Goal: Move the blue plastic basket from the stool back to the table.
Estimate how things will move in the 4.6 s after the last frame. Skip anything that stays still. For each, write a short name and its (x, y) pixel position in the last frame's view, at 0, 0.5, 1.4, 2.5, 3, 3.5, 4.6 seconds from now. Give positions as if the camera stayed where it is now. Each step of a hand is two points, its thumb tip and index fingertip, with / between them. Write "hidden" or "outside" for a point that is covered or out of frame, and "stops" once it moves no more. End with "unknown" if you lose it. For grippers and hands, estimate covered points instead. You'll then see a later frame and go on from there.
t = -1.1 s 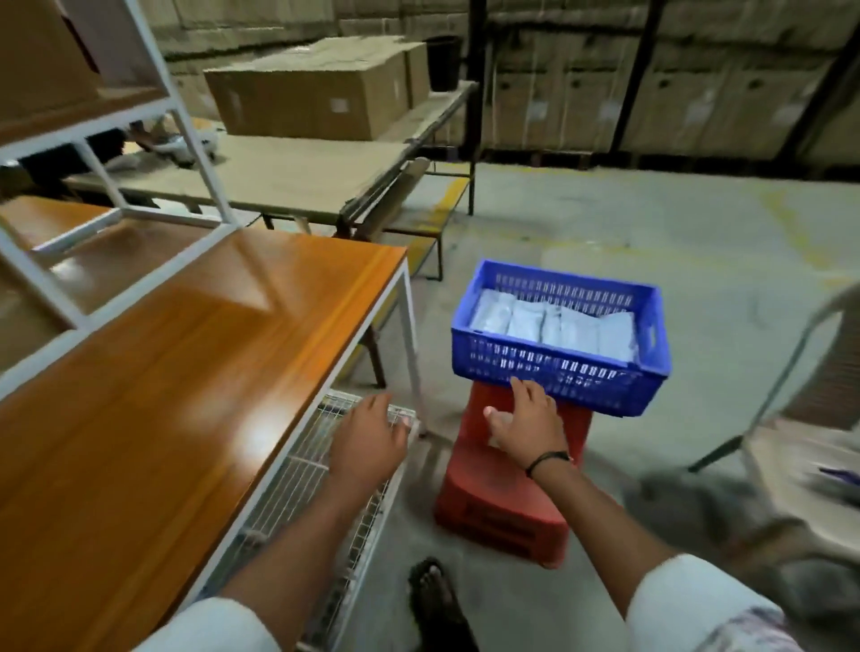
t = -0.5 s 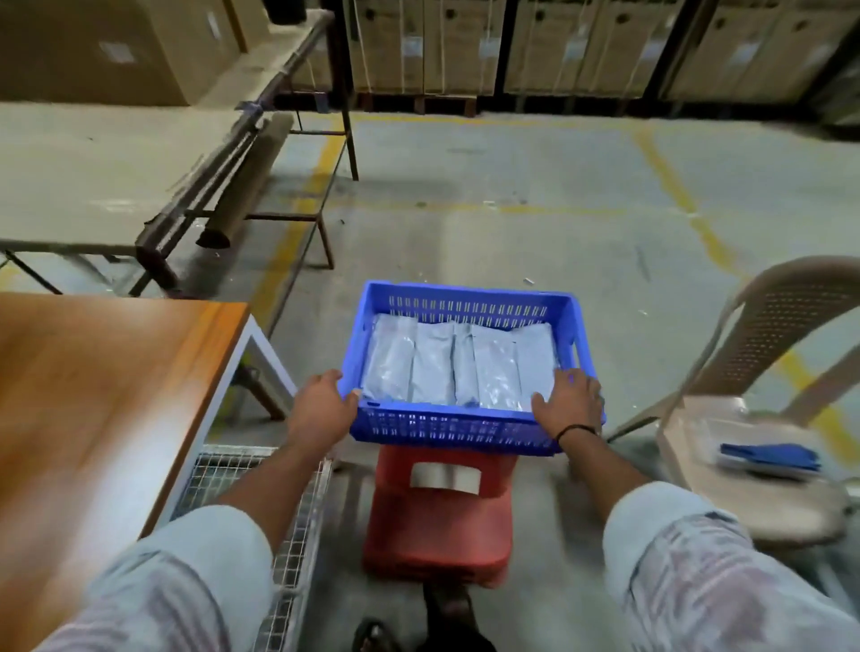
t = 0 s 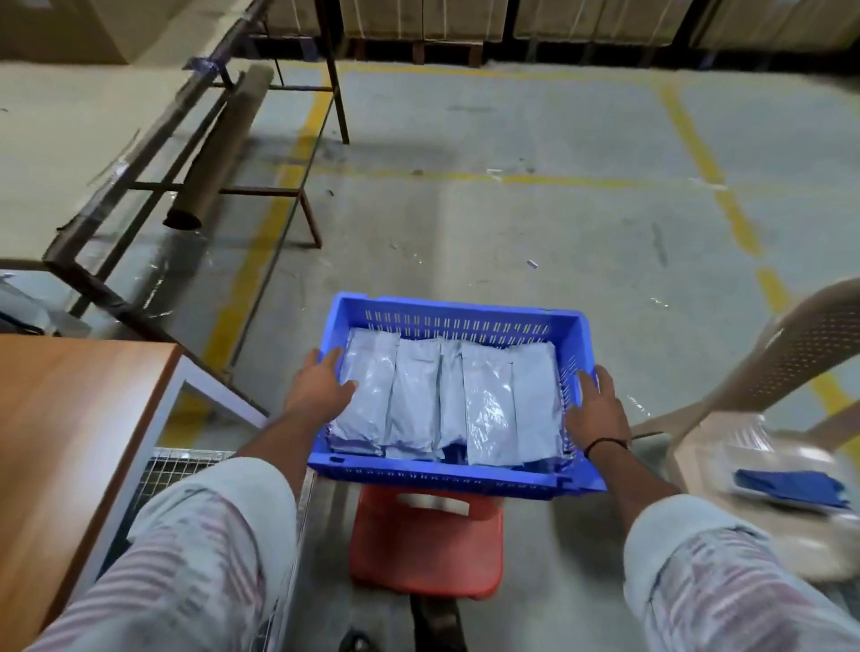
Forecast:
blue plastic basket with gray packets: (454, 397) (452, 404) (362, 553) hidden hidden hidden hidden
left hand: (355, 385)/(337, 353) (328, 399)/(331, 361) outside unknown
right hand: (576, 410)/(581, 376) (585, 415)/(581, 372) (632, 495)/(615, 421) unknown

